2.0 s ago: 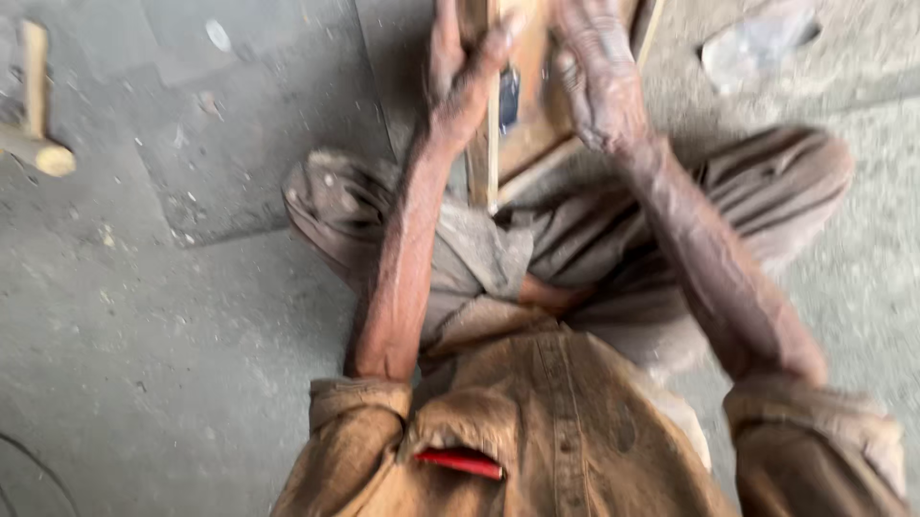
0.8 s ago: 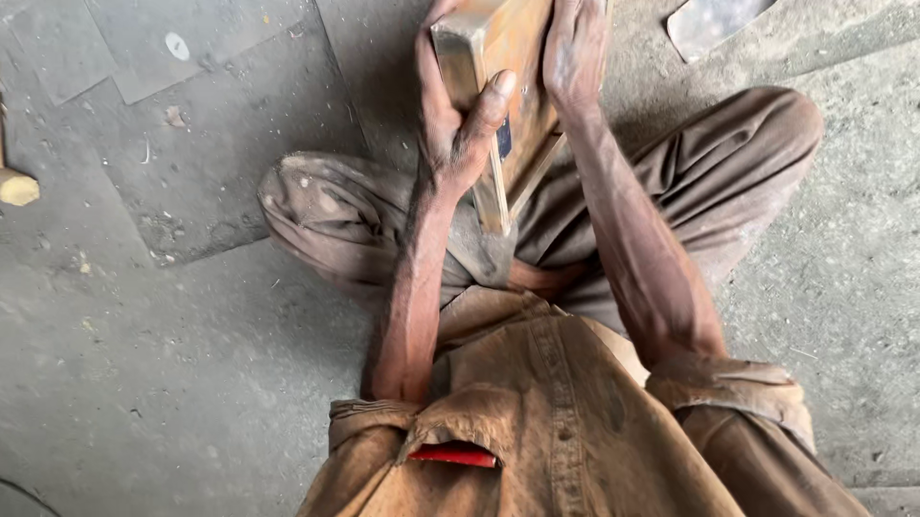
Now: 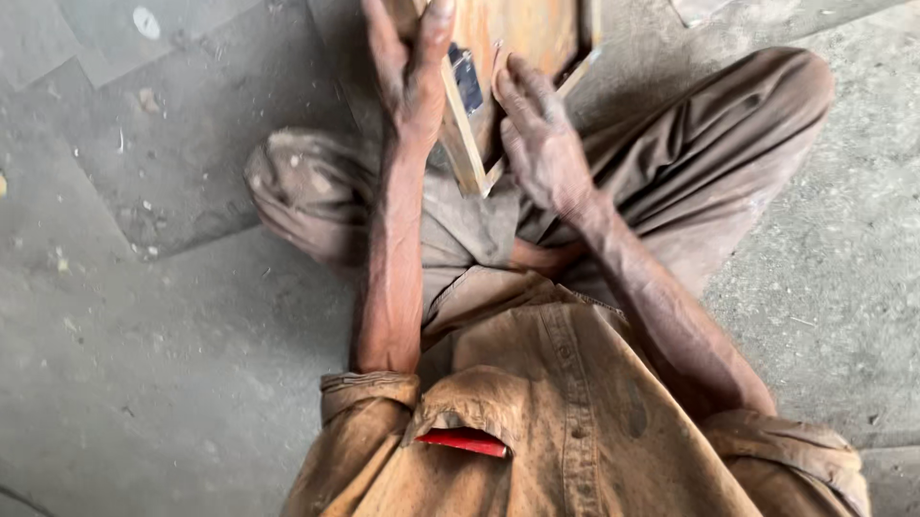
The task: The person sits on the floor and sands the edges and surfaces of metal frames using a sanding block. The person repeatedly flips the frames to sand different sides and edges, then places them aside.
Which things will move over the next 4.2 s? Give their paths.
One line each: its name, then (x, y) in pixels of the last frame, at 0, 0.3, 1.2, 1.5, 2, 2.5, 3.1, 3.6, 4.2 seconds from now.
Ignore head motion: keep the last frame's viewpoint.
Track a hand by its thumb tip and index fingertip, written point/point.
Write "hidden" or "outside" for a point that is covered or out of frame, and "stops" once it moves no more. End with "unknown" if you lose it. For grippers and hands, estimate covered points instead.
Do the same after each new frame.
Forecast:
pink square metal panel: (510, 43) (510, 51) (503, 49) (498, 52) (472, 32) (453, 74) (471, 55) outside (488, 48)
brown sandpaper piece: (503, 75) (521, 79) (539, 72) (547, 53) (561, 20) outside (806, 34) (791, 40) (612, 55)
left hand: (439, 18)/outside (437, 14)/outside (439, 9)/(433, 26) (444, 8)/outside (428, 29)/outside (383, 47)/(326, 29) (511, 113)/(506, 24) outside (379, 79)/(419, 68)
right hand: (517, 107)/(513, 60) (526, 107)/(516, 65) (529, 99)/(518, 63) (529, 11)/outside outside outside (869, 38)/outside (873, 12)/outside (613, 37)/outside

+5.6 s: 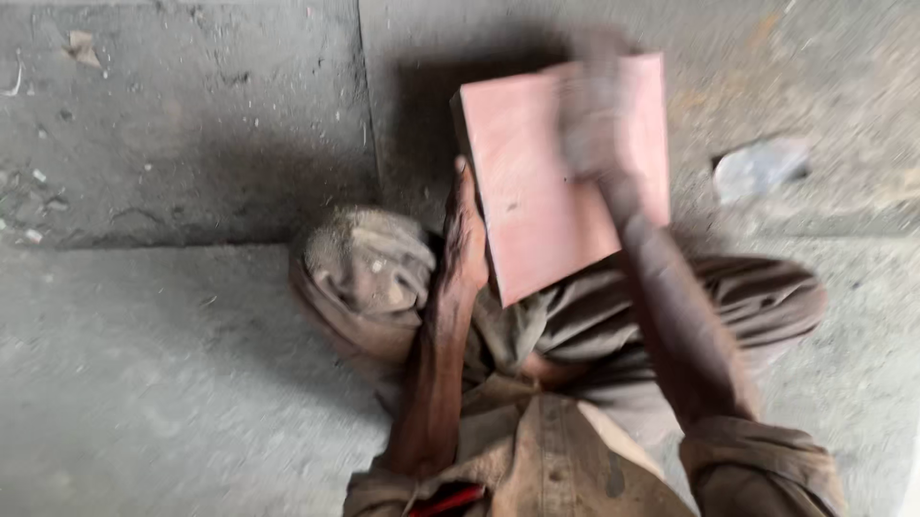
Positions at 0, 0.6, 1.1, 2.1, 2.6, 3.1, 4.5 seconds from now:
pink square metal panel: (563, 169) (575, 167) (574, 171) (590, 190) (572, 182) stops
brown sandpaper piece: (586, 55) (518, 79) (664, 126) hidden hidden hidden hidden
left hand: (461, 174)/(475, 160) (467, 168)/(504, 161) (467, 173)/(488, 155) (454, 233)/(476, 174) (469, 179)/(494, 163) (459, 178)/(490, 160) (461, 180)/(497, 165)
right hand: (561, 107)/(596, 45) (533, 154)/(555, 92) (603, 146)/(642, 93) (550, 220)/(577, 163) unknown

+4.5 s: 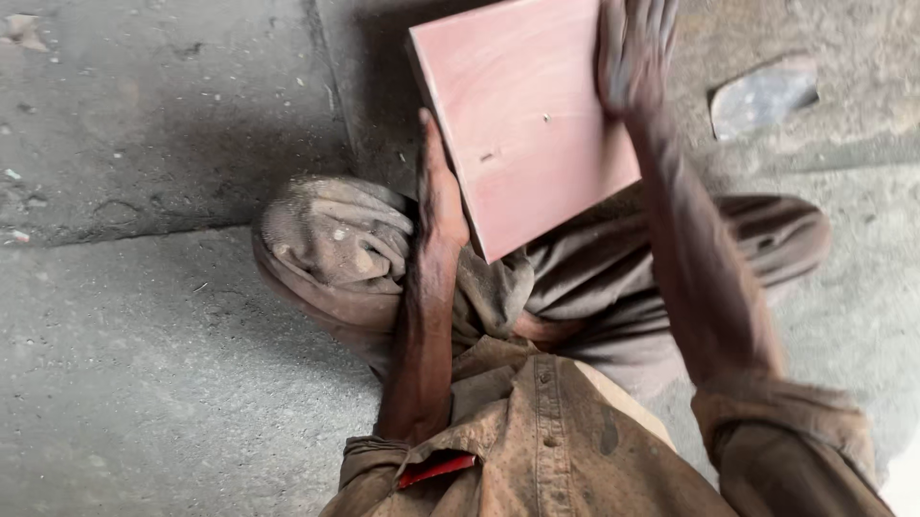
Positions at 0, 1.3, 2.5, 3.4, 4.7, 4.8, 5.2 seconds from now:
pink square metal panel: (539, 118) (555, 114) (553, 111) (579, 68) (571, 102) (563, 118) (674, 28)
left hand: (420, 122)/(462, 106) (442, 121)/(461, 99) (422, 95)/(475, 71) (448, 82)/(498, 60) (460, 117)/(483, 78) (472, 113)/(500, 64) (615, 211)/(581, 75)

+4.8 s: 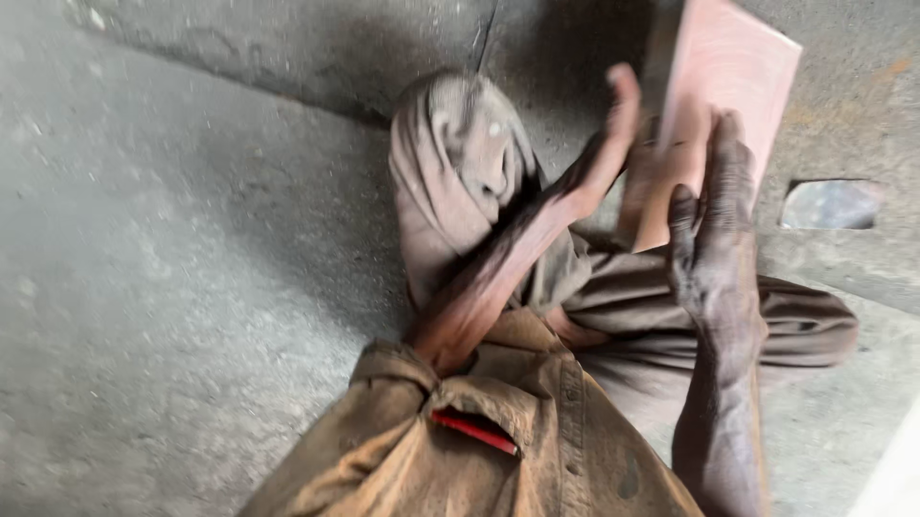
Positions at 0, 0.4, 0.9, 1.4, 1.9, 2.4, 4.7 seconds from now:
pink square metal panel: (712, 122) (841, 82) (852, 83) (846, 108) (783, 145) (766, 93) hidden
left hand: (620, 91)/(632, 75) (717, 222)/(730, 99) (419, 73)/(405, 35) (451, 93)/(443, 76) (524, 233)/(527, 205) (782, 109)/(749, 54) unknown
right hand: (668, 181)/(697, 117) (749, 183)/(844, 131) (790, 167)/(876, 113) (800, 173)/(880, 121) (743, 177)/(807, 156) (769, 178)/(819, 129) (836, 285)/(841, 259)

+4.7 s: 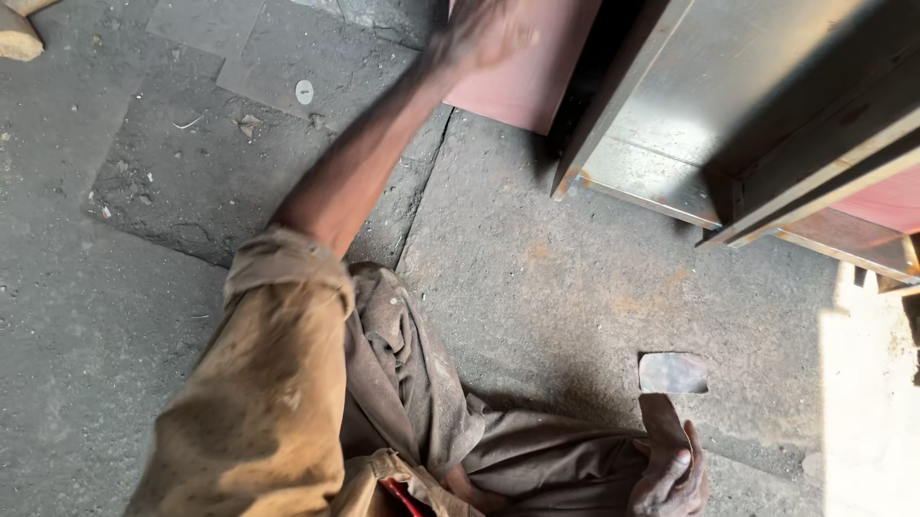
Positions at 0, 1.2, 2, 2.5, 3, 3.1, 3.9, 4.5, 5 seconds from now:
pink square metal panel: (884, 201) outside outside outside (688, 353) (623, 336) (610, 313) (629, 350) (635, 356)
brown sandpaper piece: (661, 424) (665, 419) (664, 418) (687, 421) (730, 438) (735, 438) (737, 349) (735, 347) (721, 367)
right hand: (686, 447)/(692, 424) (676, 439)/(676, 422) (678, 440)/(675, 421) (701, 441)/(697, 422) (736, 453)/(762, 438) (744, 457)/(771, 436) (706, 398)/(719, 343) (714, 397)/(733, 349) (674, 380)/(671, 320)

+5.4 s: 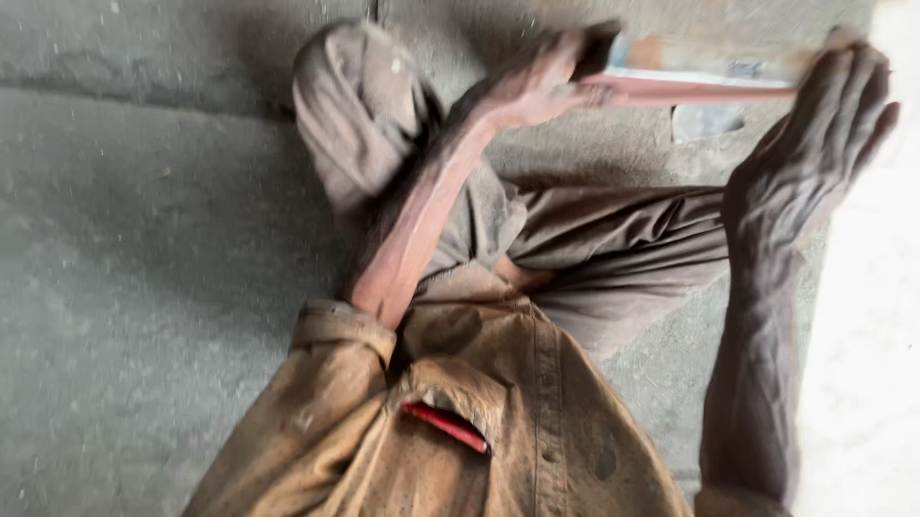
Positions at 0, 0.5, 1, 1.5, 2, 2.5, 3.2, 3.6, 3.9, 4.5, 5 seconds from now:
pink square metal panel: (712, 79) (712, 80) (686, 87) (660, 88) (685, 76) (709, 73) (703, 87) (709, 99) (716, 116) (701, 127) (693, 114)
brown sandpaper piece: (848, 50) (750, 56) (736, 73) (760, 86) (809, 60) (667, 38) (815, 112) (757, 68) (720, 90) (640, 88) (731, 96)
left hand: (611, 88)/(618, 46) (611, 100)/(613, 62) (596, 106)/(606, 43) (586, 107)/(587, 61) (595, 97)/(601, 46) (605, 94)/(617, 31) (613, 107)/(616, 56) (619, 119)/(617, 86) (611, 121)/(627, 94) (613, 133)/(626, 82) (604, 141)/(624, 112)
right hand: (772, 109)/(780, 30) (720, 109)/(739, 36) (704, 152)/(741, 85) (742, 123)/(766, 72) (750, 106)/(761, 38) (642, 107)/(643, 43) (800, 118)/(774, 75) (692, 91)/(693, 66) (647, 114)/(677, 85) (620, 117)/(655, 85) (694, 112)/(718, 95)

